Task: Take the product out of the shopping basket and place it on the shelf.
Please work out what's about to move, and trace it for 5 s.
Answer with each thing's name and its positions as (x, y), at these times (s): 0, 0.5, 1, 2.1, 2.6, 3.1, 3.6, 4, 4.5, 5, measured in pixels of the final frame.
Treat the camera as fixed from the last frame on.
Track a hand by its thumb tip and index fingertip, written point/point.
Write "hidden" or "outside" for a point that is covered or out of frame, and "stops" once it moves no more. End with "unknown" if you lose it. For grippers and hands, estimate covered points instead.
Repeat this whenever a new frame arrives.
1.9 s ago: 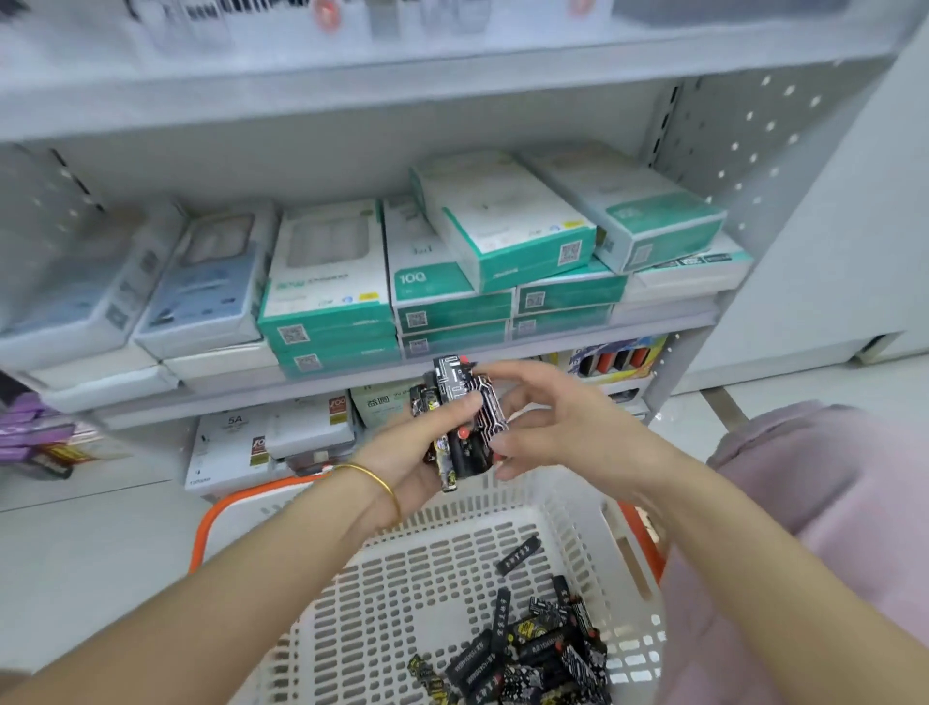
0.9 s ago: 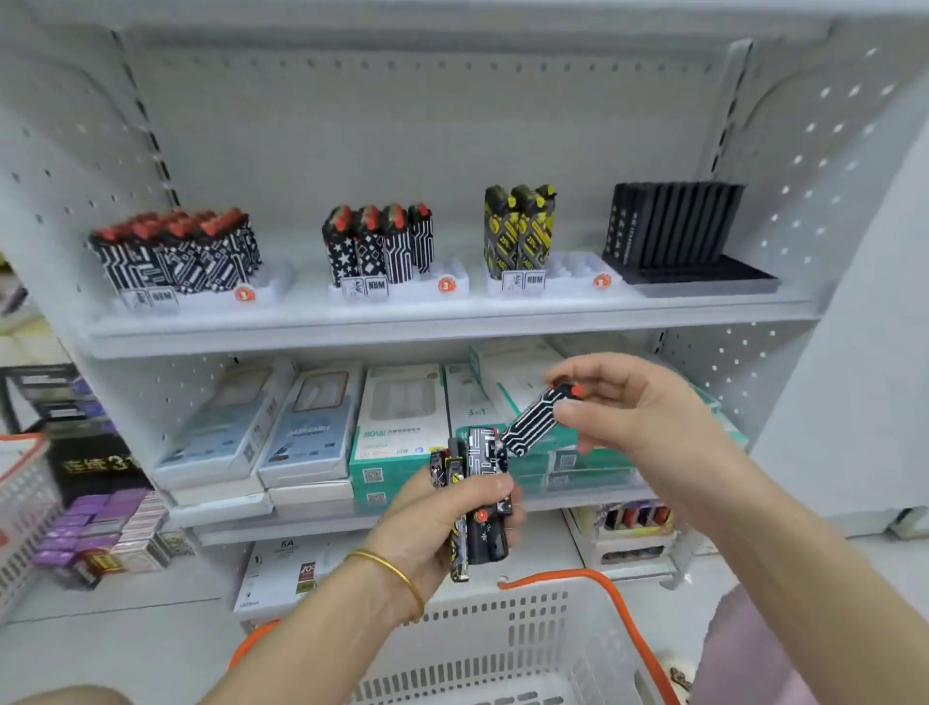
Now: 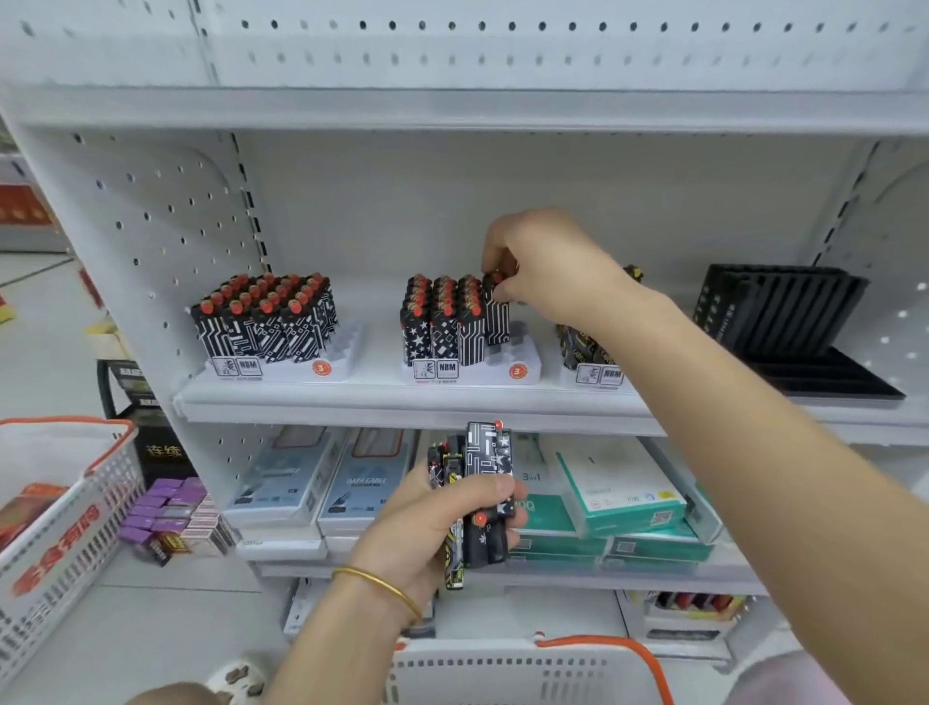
bunch of assorted lighters: (473, 501) (481, 494) (484, 488) (474, 477) (461, 467) (474, 465) (476, 463) (466, 459) (491, 468) (671, 438)
black lighter with white stars: hidden (511, 443) (512, 440) (515, 438) (518, 369) (505, 323) (501, 325) stops
slim black lighter with white text: hidden hidden hidden hidden hidden (507, 470) (508, 469) (501, 456) (549, 439) (770, 458)
black-and-white maze-pattern lighter: (488, 455) (490, 446) (491, 440) (474, 424) (463, 415) (483, 412) (479, 411) (471, 407) (503, 414) (686, 395)
yellow-and-black lighter: (453, 542) (458, 537) (459, 530) (453, 518) (442, 506) (454, 501) (454, 501) (447, 501) (479, 508) (664, 495)
left hand: (518, 494)/(513, 478) (544, 494)/(518, 470) (520, 475)/(519, 467) (517, 461)/(521, 446) (503, 448)/(511, 442) (538, 454)/(525, 440) (517, 445)/(529, 439) (528, 462)/(522, 425) (547, 457)/(562, 431) (726, 433)/(717, 421)
right hand: (494, 291)/(486, 264) (505, 294)/(497, 273) (509, 285)/(495, 270) (516, 401)/(501, 391) (495, 335)/(544, 320) (535, 290)/(486, 289) (514, 291)/(480, 289) (510, 298)/(493, 297) (561, 392)/(527, 376) (774, 483)/(775, 437)

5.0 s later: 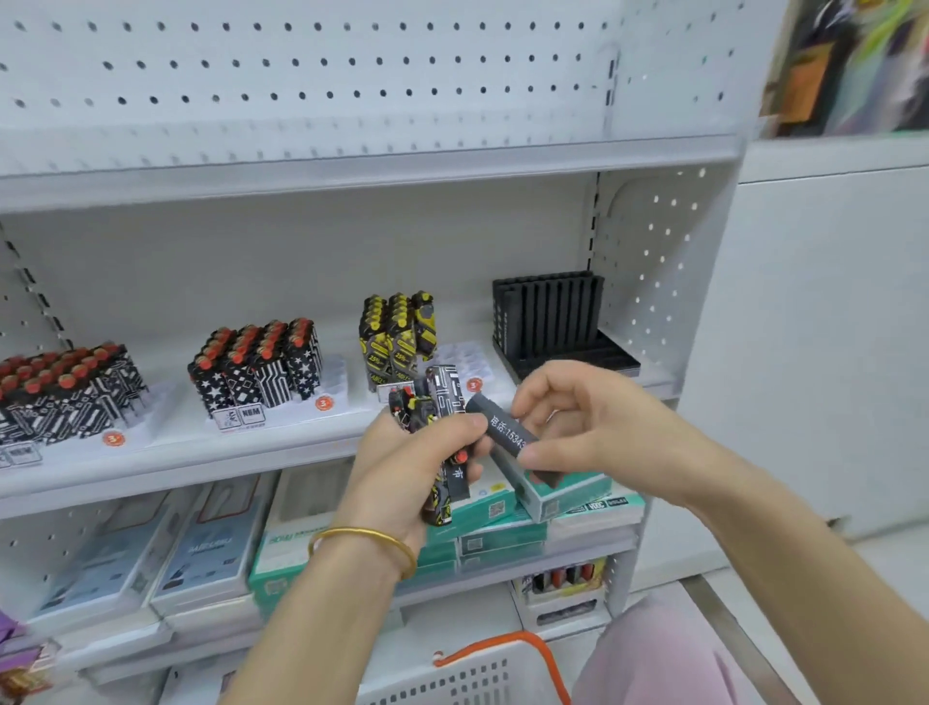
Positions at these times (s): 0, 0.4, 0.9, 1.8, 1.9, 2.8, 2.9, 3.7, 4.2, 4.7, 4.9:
bunch of assorted lighters: (438, 436) (517, 408) (506, 414) (485, 424) (480, 424) (256, 464) (249, 461) (243, 487) (246, 487) (333, 455) (393, 435)
slim black lighter with white text: (511, 436) (609, 359) (536, 319) (528, 323) (529, 322) hidden hidden hidden hidden hidden hidden
black-and-white maze-pattern lighter: (446, 397) (518, 373) (513, 377) (496, 386) (492, 387) (334, 429) (326, 427) (304, 365) (303, 369) stops
slim black lighter with white text: hidden hidden hidden hidden hidden (275, 458) (268, 455) (262, 479) (268, 483) (424, 392) (461, 402)
slim black lighter with white text: hidden hidden hidden hidden hidden hidden hidden (238, 443) (251, 432) (345, 446) (404, 424)
black-and-white patterned lighter with red button: hidden hidden hidden hidden hidden hidden hidden hidden hidden (303, 418) (357, 402)
yellow-and-black lighter: (437, 487) (516, 453) (499, 456) (478, 469) (474, 468) (262, 507) (254, 507) (232, 529) (232, 534) (333, 496) (400, 475)
left hand: (481, 423)/(473, 414) (562, 391)/(556, 393) (557, 397)/(543, 391) (537, 414)/(521, 396) (531, 414)/(518, 398) (307, 428)/(301, 417) (303, 425)/(294, 417) (291, 460)/(285, 447) (291, 479)/(295, 445) (386, 432)/(384, 416) (436, 399)/(425, 391)
right hand: (516, 456)/(513, 418) (600, 351)/(596, 311) (532, 293)/(546, 278) (528, 291)/(528, 287) (536, 289)/(530, 282) (347, 434)/(299, 386) (340, 434)/(275, 388) (305, 337)/(280, 325) (250, 355)/(252, 363) (462, 377)/(454, 373) (493, 415)/(478, 404)

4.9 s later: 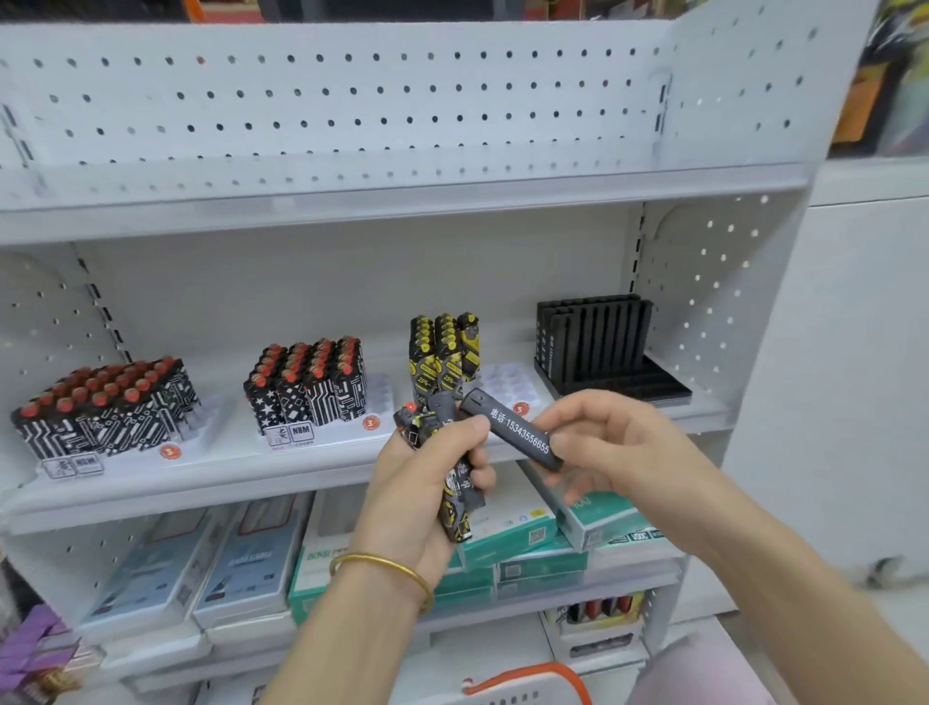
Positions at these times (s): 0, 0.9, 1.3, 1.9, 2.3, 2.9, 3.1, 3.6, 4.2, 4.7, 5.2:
bunch of assorted lighters: (446, 461) (537, 418) (542, 423) (541, 432) (548, 430) (541, 429) (545, 429) (523, 434) hidden hidden hidden
slim black lighter with white text: (514, 429) (620, 327) (593, 343) (589, 346) hidden hidden hidden hidden hidden hidden hidden
slim black lighter with white text: (457, 451) (551, 408) (559, 417) (564, 420) (592, 390) (603, 343) (600, 343) hidden hidden hidden hidden
black-and-white patterned lighter with red button: (411, 426) (510, 384) (515, 389) (515, 395) (534, 393) (538, 392) (550, 391) (536, 403) (377, 329) (374, 353) (379, 362)
yellow-and-black lighter: (453, 503) (542, 456) (540, 458) (538, 461) (554, 455) (542, 452) (540, 451) (512, 455) (326, 457) (334, 466) (335, 455)
left hand: (489, 426)/(478, 417) (582, 399)/(565, 389) (588, 417)/(575, 398) (586, 417)/(579, 396) (615, 411)/(599, 394) (587, 423)/(555, 387) (583, 428)/(564, 388) (567, 416)/(554, 399) (382, 416)/(347, 399) (351, 467)/(346, 414) (376, 451)/(361, 413)
right hand: (546, 443)/(532, 432) (615, 336)/(614, 275) (595, 341)/(576, 302) (612, 329)/(585, 281) (601, 369)/(594, 348) (604, 324)/(602, 298) (602, 329)/(594, 303) (563, 334)/(542, 317) (373, 311)/(347, 300) (382, 318)/(354, 315) (384, 332)/(356, 320)

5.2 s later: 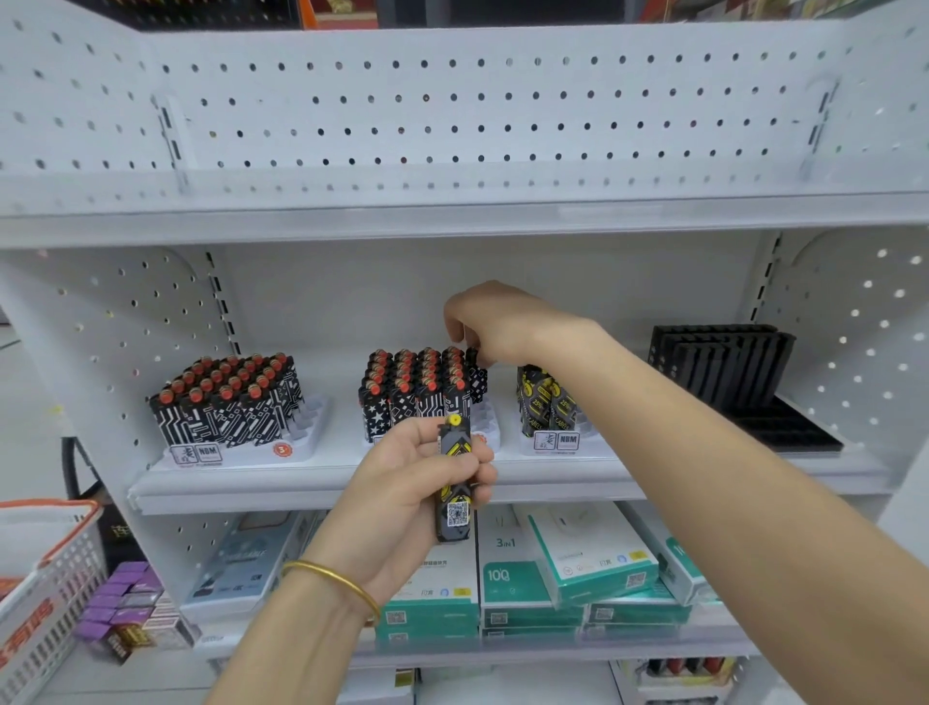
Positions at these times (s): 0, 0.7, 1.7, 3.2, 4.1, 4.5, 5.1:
yellow-and-black lighter: (454, 478) (646, 405) (582, 375) hidden hidden hidden hidden
left hand: (500, 480)/(479, 435) (601, 410)/(601, 396) (573, 430)/(532, 360) outside outside outside outside
right hand: (486, 345)/(458, 330) (660, 403)/(668, 380) (587, 356)/(569, 336) outside outside outside outside

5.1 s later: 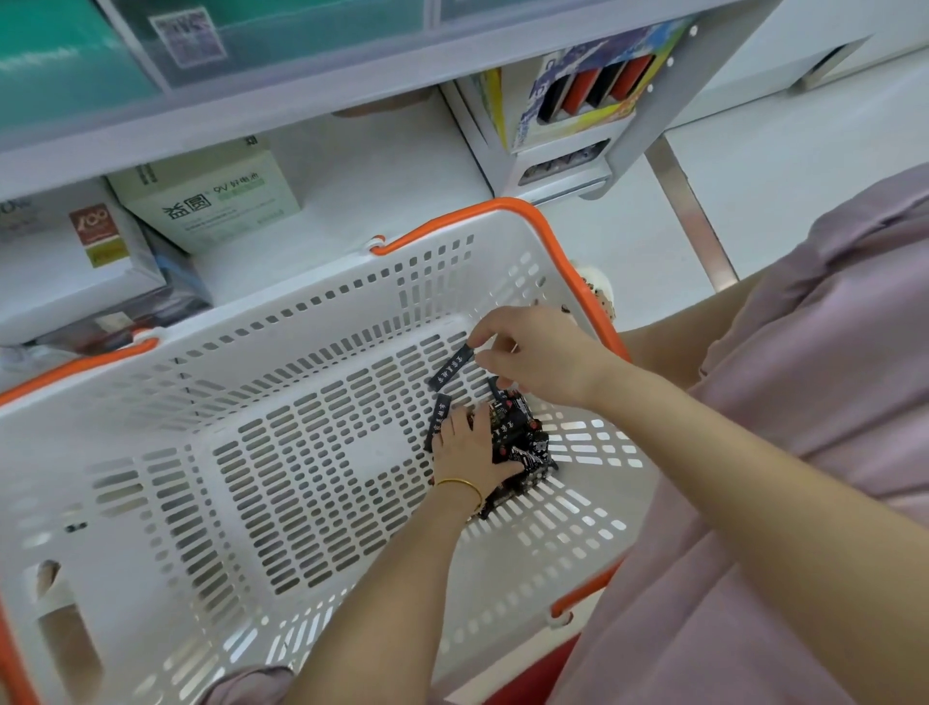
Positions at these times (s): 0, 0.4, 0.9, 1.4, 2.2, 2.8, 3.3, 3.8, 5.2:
handful of mixed lighters: (501, 443) (505, 447) (507, 447) (509, 453) (431, 364) (419, 293) hidden hidden hidden
slim black lighter with white text: hidden hidden hidden hidden (464, 364) (642, 254) hidden hidden hidden
black-and-white geometric lighter: hidden hidden hidden hidden (431, 320) (358, 91) hidden hidden hidden
left hand: (522, 458)/(483, 399) (528, 465)/(492, 407) (528, 472)/(496, 411) (515, 480)/(508, 430) (457, 351)/(437, 344) (438, 169)/(414, 180) unknown
right hand: (476, 347)/(467, 338) (474, 349)/(464, 341) (468, 353)/(458, 344) (468, 352)/(458, 343) (485, 312)/(477, 312) (613, 315)/(670, 239) unknown

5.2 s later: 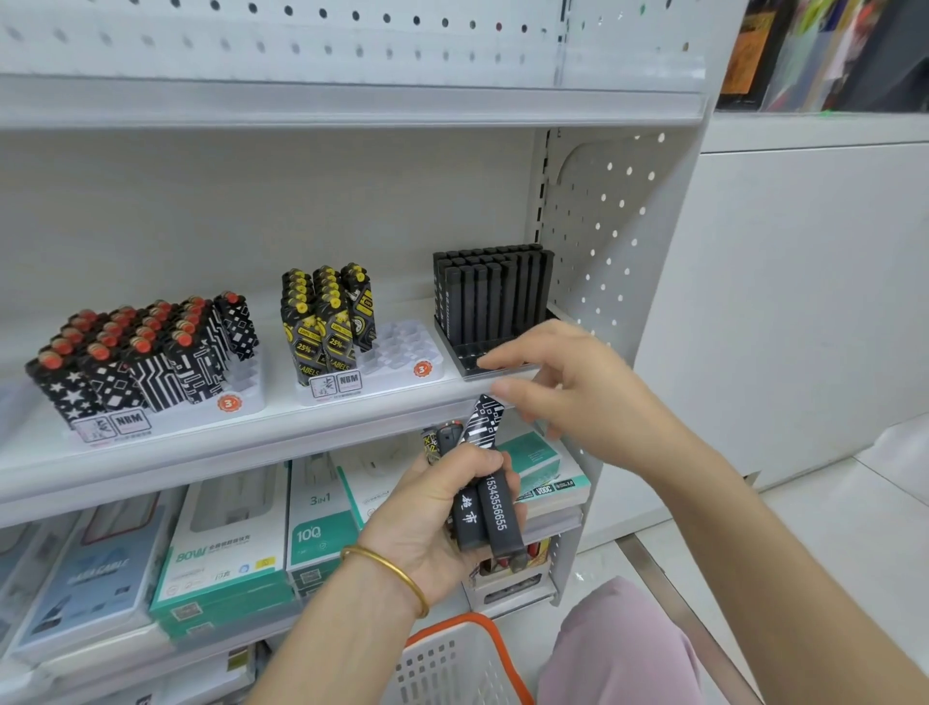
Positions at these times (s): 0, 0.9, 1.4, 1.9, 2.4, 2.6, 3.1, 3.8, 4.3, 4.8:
handful of mixed lighters: (479, 490) (447, 484) (358, 494) (231, 523) (207, 524) (214, 521) (397, 505) (486, 471) (486, 465) (473, 463)
black-and-white geometric lighter: (482, 424) (483, 423) (387, 371) (234, 320) (237, 335) stops
slim black lighter with white text: (499, 509) (470, 493) (378, 495) (256, 522) (233, 522) (239, 517) (425, 511) (532, 295) stops
left hand: (513, 466)/(513, 454) (499, 462)/(484, 421) (409, 457)/(402, 445) (283, 483)/(285, 467) (261, 482)/(262, 471) (260, 474)/(265, 456) (445, 477)/(435, 442) (525, 460)/(524, 431) (536, 461)/(539, 422) (524, 454)/(534, 421)
right hand: (487, 379)/(473, 363) (497, 444)/(468, 395) (390, 357)/(392, 323) (229, 289)/(209, 273) (243, 287)/(218, 280) (245, 273)/(210, 267) (400, 435)/(405, 441) (547, 256)/(541, 250) (527, 255)/(519, 246) (527, 259)/(524, 245)

